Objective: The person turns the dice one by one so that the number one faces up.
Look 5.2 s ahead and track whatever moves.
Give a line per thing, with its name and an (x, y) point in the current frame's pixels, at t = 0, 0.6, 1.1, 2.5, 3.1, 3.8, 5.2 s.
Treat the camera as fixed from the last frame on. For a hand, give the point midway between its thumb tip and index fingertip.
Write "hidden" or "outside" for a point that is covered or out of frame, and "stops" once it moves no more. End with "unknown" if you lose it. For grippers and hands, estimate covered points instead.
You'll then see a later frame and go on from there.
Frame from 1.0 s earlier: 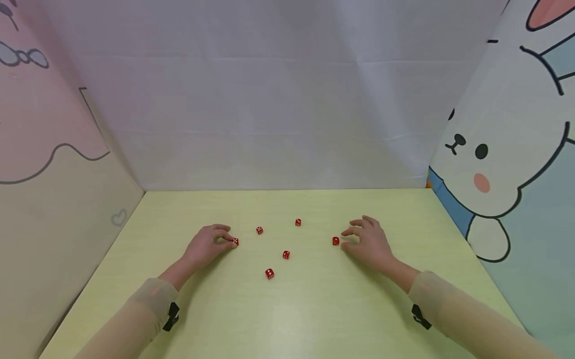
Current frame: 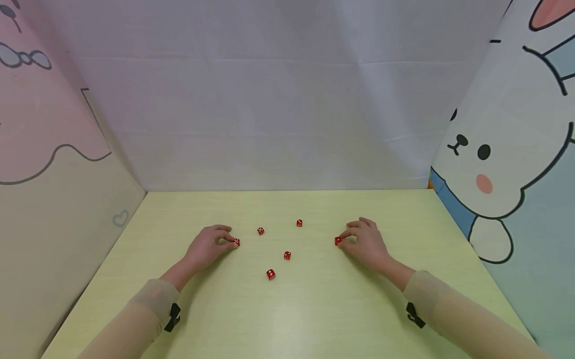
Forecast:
red die with white pips: (338, 240) (344, 231) (340, 227) stops
right hand: (339, 243) (346, 232) (341, 228) (342, 224) (349, 231) (348, 245) (295, 260)

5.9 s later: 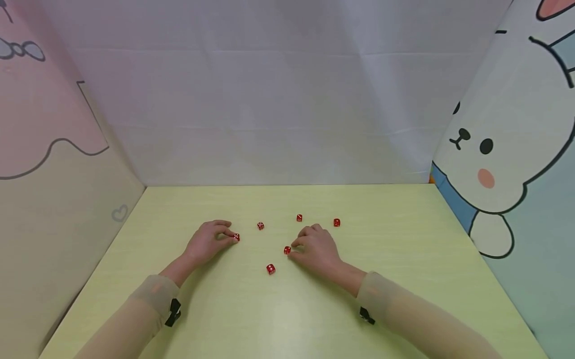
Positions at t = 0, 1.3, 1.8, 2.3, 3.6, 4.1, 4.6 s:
red die with white pips: (287, 250) (300, 248) (334, 245) (343, 244) stops
right hand: (289, 253) (301, 251) (334, 249) (344, 247) stops

